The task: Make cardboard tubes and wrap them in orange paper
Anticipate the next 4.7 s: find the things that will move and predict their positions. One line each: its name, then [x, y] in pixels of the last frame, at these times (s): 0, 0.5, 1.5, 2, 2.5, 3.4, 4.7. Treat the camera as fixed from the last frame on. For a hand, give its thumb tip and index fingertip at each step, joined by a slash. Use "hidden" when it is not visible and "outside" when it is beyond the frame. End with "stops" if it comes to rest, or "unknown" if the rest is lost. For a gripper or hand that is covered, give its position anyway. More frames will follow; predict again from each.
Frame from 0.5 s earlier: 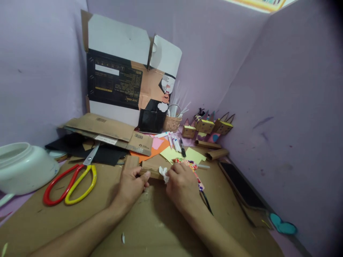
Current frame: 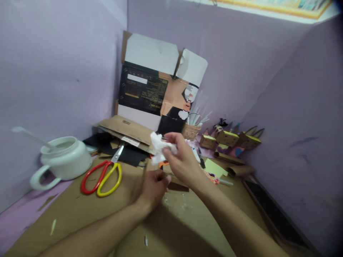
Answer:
long cardboard tube: [176, 183] [179, 185] [186, 188] [189, 189] [187, 185] [188, 184] [179, 169]
crumpled white tissue: [160, 147] [104, 150] stops
right hand: [164, 148]/[161, 138] [122, 123]/[117, 131] [190, 184]/[187, 186] [197, 186]/[195, 191] [201, 199]/[202, 209] [201, 191]/[195, 194] [206, 181]/[203, 172]

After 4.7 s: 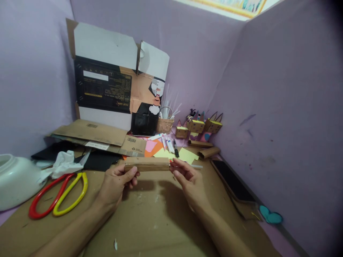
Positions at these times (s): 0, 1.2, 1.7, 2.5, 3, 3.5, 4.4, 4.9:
long cardboard tube: [147, 165] [157, 178] [177, 167] [153, 177] [150, 182] [150, 172] [127, 160] [151, 176]
floral patterned glue gun: [175, 165] [175, 165] [175, 165] [175, 165] [175, 165] [175, 165] [187, 153] [186, 153]
right hand: [173, 170]/[172, 163] [179, 167]/[172, 182] [178, 167]/[172, 161] [150, 180]/[152, 171] [145, 189]/[142, 186] [155, 176]/[153, 168] [187, 157]/[191, 161] [151, 181]/[152, 165]

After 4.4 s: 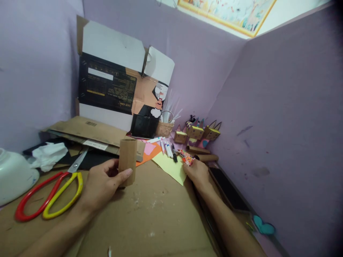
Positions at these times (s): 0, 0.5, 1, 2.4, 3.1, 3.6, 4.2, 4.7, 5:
long cardboard tube: [127, 162] [151, 180] [166, 186] [158, 179] [157, 179] [157, 179] [157, 178] [155, 184] [155, 186]
short cardboard tube: [120, 173] [120, 173] hidden [144, 185] [144, 185] [144, 186] [144, 185] [144, 193] [144, 194]
left hand: [133, 169]/[129, 164] [148, 195]/[151, 187] [135, 175]/[134, 166] [150, 190]/[147, 174] [148, 197]/[151, 176] [149, 198]/[152, 183] [150, 198]/[152, 182] [151, 198]/[152, 187] [153, 195]/[151, 191]
right hand: [186, 162]/[189, 166] [151, 185]/[153, 168] [161, 179]/[163, 178] [152, 193]/[153, 176] [148, 198]/[147, 183] [147, 199]/[148, 185] [148, 199]/[149, 186] [150, 195]/[147, 182] [149, 192]/[146, 185]

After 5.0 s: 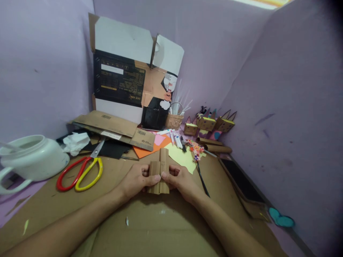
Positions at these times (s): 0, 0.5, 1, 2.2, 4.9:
long cardboard tube: [165, 171] [165, 171] [166, 169] [166, 167] [170, 160]
short cardboard tube: [155, 177] [156, 176] [156, 176] [156, 175] [116, 156]
right hand: [160, 175]/[157, 170] [162, 171]/[157, 173] [160, 179]/[158, 164] [161, 180]/[158, 164] [167, 168]/[168, 156]

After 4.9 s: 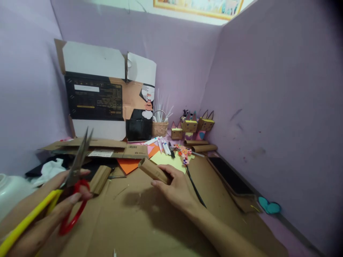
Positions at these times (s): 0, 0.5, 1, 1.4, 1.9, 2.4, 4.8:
long cardboard tube: [154, 172] [160, 164] [162, 164] [142, 184] [149, 200] [149, 200] [162, 179]
red and yellow scissors: hidden [128, 182] [120, 182] [118, 195] [111, 203] [113, 203] [127, 206]
right hand: [152, 182]/[152, 168] [159, 169]/[158, 165] [161, 171]/[164, 174] [153, 189]/[144, 181] [141, 205]/[142, 193] [142, 205]/[144, 200] [157, 184]/[158, 186]

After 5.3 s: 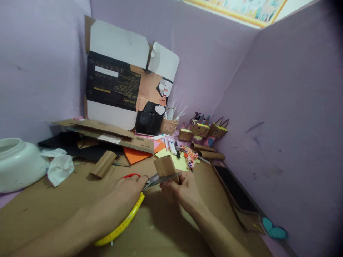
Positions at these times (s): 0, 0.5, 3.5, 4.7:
long cardboard tube: [168, 178] [168, 179] [169, 186] [161, 175]
red and yellow scissors: [136, 196] [136, 196] [133, 182] [128, 176]
right hand: [163, 183]/[164, 184] [164, 183]/[165, 185] [162, 174]/[163, 179] [159, 184]/[155, 166]

